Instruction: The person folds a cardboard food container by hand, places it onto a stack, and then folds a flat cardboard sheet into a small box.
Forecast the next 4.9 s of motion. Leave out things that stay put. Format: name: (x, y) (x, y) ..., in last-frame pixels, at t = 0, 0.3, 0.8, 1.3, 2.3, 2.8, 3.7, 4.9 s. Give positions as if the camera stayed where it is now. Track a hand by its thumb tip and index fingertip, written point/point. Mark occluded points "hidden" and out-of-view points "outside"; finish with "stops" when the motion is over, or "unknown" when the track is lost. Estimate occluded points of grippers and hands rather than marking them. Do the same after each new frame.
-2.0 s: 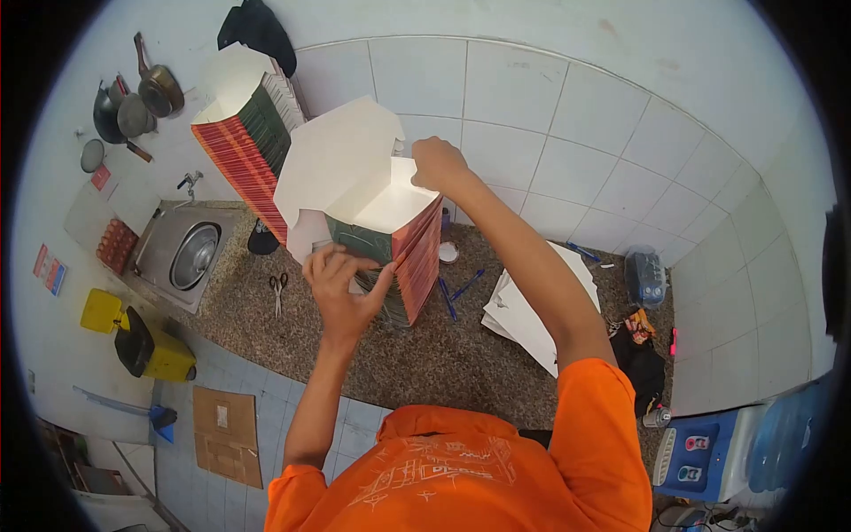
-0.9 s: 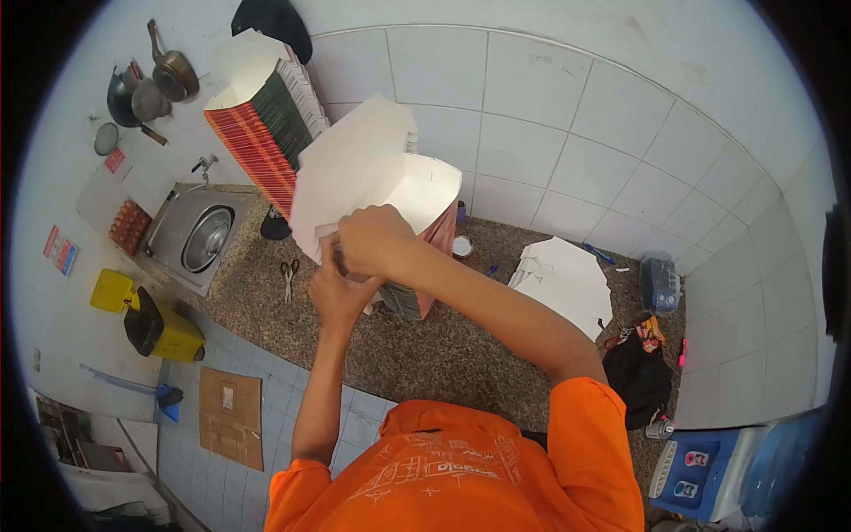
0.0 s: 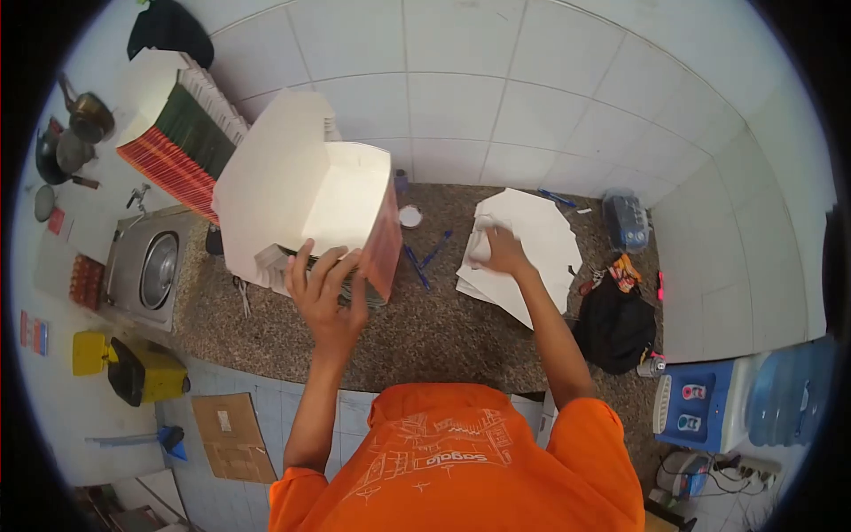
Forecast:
red and green cardboard food box: (527, 250) (527, 249) (496, 307) (474, 263) (501, 247) (510, 236) (518, 319) (521, 331)
left hand: (356, 273)/(356, 255) (394, 307)/(395, 289) (457, 321)/(455, 307) (486, 309)/(478, 290) (505, 263)/(516, 262) (507, 275)/(515, 275) (505, 290)/(502, 272) (518, 322)/(522, 338)
right hand: (472, 260)/(482, 226) (518, 280)/(511, 273) (526, 340)/(537, 324) (474, 369)/(491, 317) (531, 299)/(532, 279) (552, 274)/(536, 261) (513, 336)/(522, 286) (540, 310)/(536, 296)

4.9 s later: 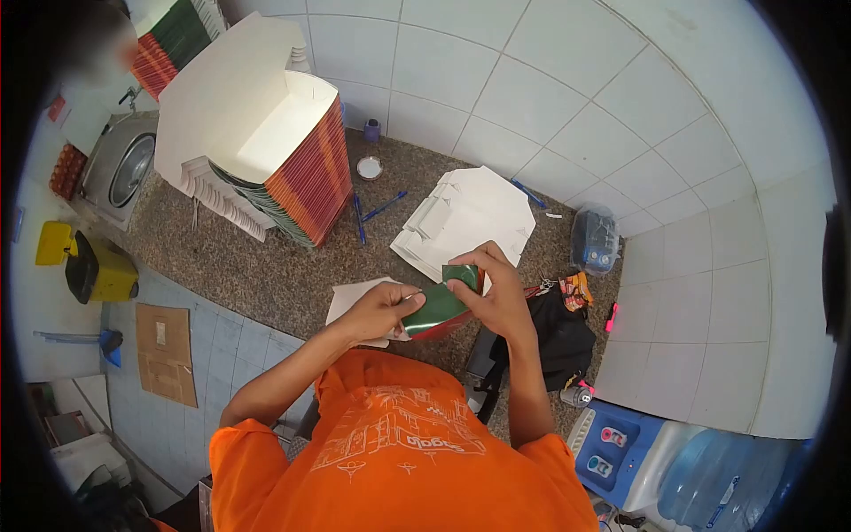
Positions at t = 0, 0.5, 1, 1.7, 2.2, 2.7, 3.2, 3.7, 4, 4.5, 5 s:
red and green cardboard food box: (419, 309) (418, 299) (387, 284) (409, 264) (424, 334) (380, 262) (353, 236) (242, 103) (237, 115) (227, 115) (247, 106)
left hand: (424, 298)/(425, 318) (419, 281)/(427, 282) (406, 268)/(420, 265) (406, 275)/(424, 281) (332, 285)/(356, 234) (363, 311)/(333, 243) (392, 305)/(358, 230) (250, 201)/(234, 184) (252, 188)/(236, 189) (256, 195)/(217, 171) (264, 192)/(210, 163)
right hand: (448, 293)/(448, 276) (450, 305)/(454, 297) (433, 300)/(440, 275) (423, 284)/(441, 278) (459, 290)/(472, 273) (472, 235)/(461, 223) (403, 220)/(398, 204) (285, 85)/(293, 65) (301, 80)/(307, 63) (221, 166)/(242, 146) (207, 176)/(224, 166)

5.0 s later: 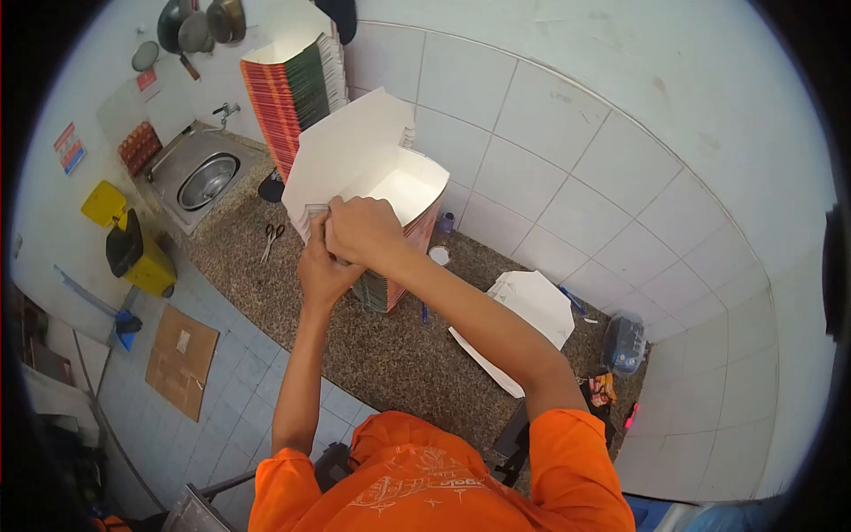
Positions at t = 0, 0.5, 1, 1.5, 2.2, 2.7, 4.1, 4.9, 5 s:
red and green cardboard food box: (521, 319) (521, 319) (521, 319) (527, 336) (530, 336) (526, 335) (536, 337) (488, 318) (478, 311)
left hand: (377, 255)/(334, 214) (391, 259)/(391, 237) (390, 259)/(393, 240) (437, 332)/(441, 319) (439, 369)/(444, 365) (442, 377)/(445, 374) (510, 344)/(515, 345) (499, 336)/(509, 346) (497, 339)/(508, 354)
right hand: (332, 224)/(345, 221) (415, 148)/(416, 157) (482, 372)/(489, 332) (498, 371)/(501, 350) (502, 370)/(506, 352) (511, 364)/(505, 356) (519, 382)/(528, 363) (496, 386)/(507, 364) (495, 382)/(503, 359)

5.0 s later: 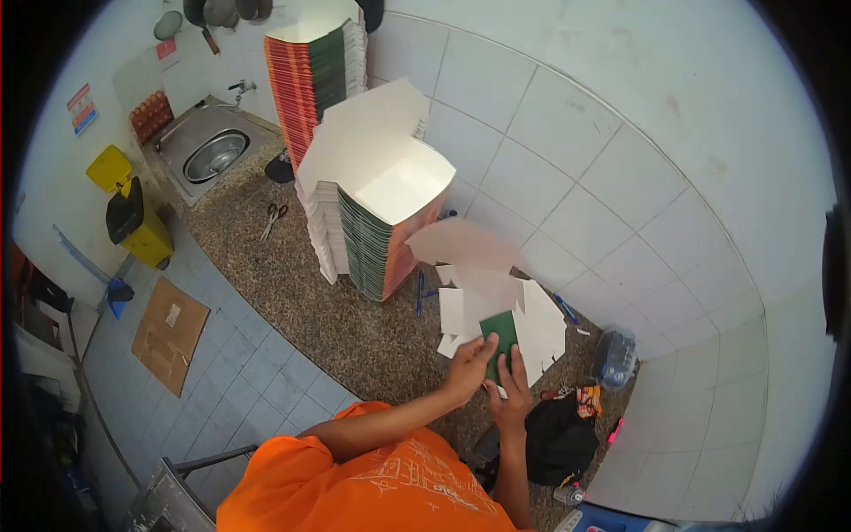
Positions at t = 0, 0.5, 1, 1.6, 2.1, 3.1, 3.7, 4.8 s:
red and green cardboard food box: (481, 295) (477, 315) (495, 300) (497, 306) (484, 297) (446, 396) (457, 348) (437, 403)
left hand: (492, 335)/(501, 352) (504, 348)/(512, 363) (504, 351)/(509, 373) (516, 367)/(516, 377) (504, 355)/(508, 363) (452, 385)/(464, 359) (417, 366)/(432, 348) (447, 385)/(450, 396)
right hand: (485, 379)/(496, 356) (504, 373)/(512, 356) (503, 377)/(500, 381) (503, 375)/(502, 374) (503, 373)/(510, 364) (456, 401)/(463, 385) (514, 365)/(526, 351) (460, 381)/(459, 371)

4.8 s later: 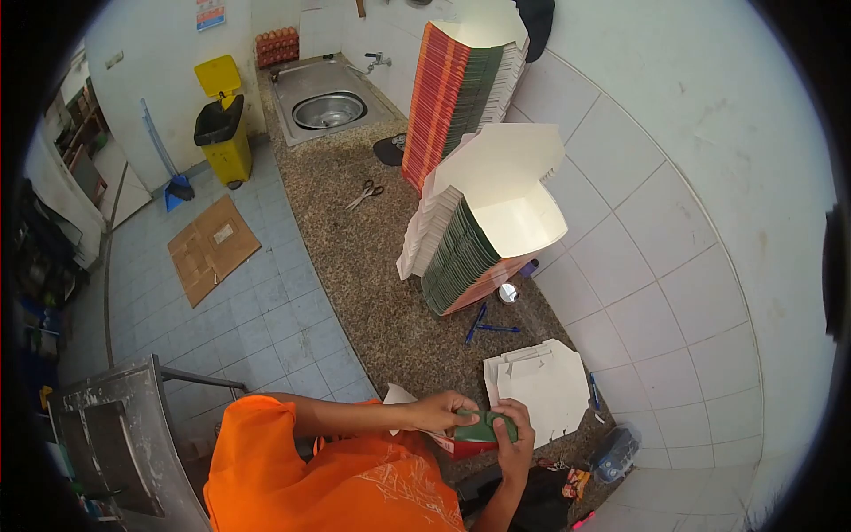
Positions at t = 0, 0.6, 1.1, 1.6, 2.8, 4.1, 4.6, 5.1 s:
red and green cardboard food box: (463, 431) (464, 431) (491, 392) (488, 385) (529, 411) (514, 178) (511, 196) (516, 194)
left hand: (479, 418)/(476, 429) (480, 422)/(475, 428) (489, 376)/(496, 379) (513, 397)/(516, 411) (491, 425)/(514, 412) (498, 265)/(491, 250) (497, 255)/(488, 248) (499, 261)/(479, 222)
right hand: (494, 419)/(497, 410) (496, 424)/(499, 412) (474, 425)/(490, 421) (501, 416)/(511, 411) (551, 425)/(552, 410) (554, 203)/(559, 192) (551, 196)/(563, 178) (484, 222)/(494, 222)

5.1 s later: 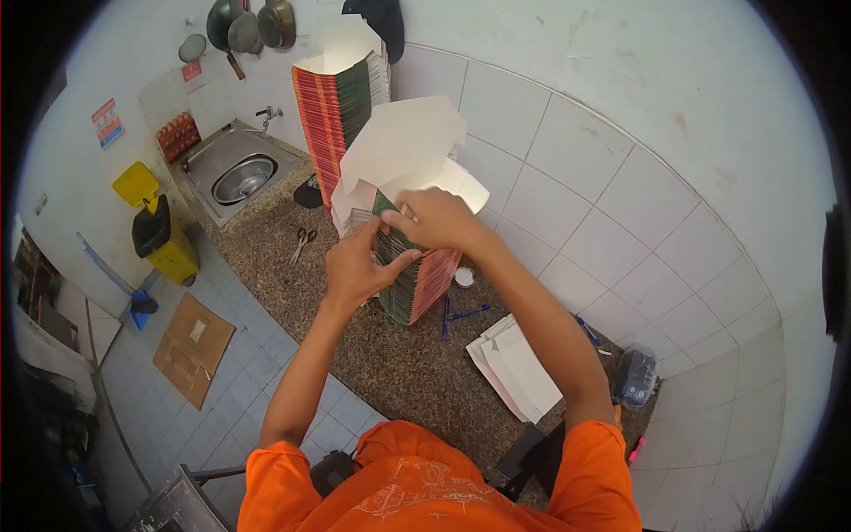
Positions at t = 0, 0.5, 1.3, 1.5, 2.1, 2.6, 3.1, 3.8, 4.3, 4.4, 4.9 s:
red and green cardboard food box: (516, 368) (516, 368) (516, 368) (516, 368) (545, 346) (515, 387) (523, 367) (509, 347) (536, 331) (543, 326) (485, 431)
left hand: (417, 256)/(387, 230) (408, 255)/(376, 213) (425, 267)/(429, 245) (423, 268)/(427, 244) (464, 328)/(466, 303) (474, 382)/(483, 379) (519, 382)/(509, 357) (532, 367)/(534, 364) (542, 374)/(550, 381) (538, 375)/(546, 378) (485, 406)/(491, 402)
right hand: (391, 229)/(402, 224) (376, 227)/(388, 223) (451, 156)/(453, 160) (490, 234)/(496, 227) (540, 361)/(540, 352) (526, 416)/(543, 406) (536, 404)/(538, 398) (544, 398)/(556, 380) (533, 395)/(544, 381) (555, 398)/(552, 383) (495, 422)/(496, 410)

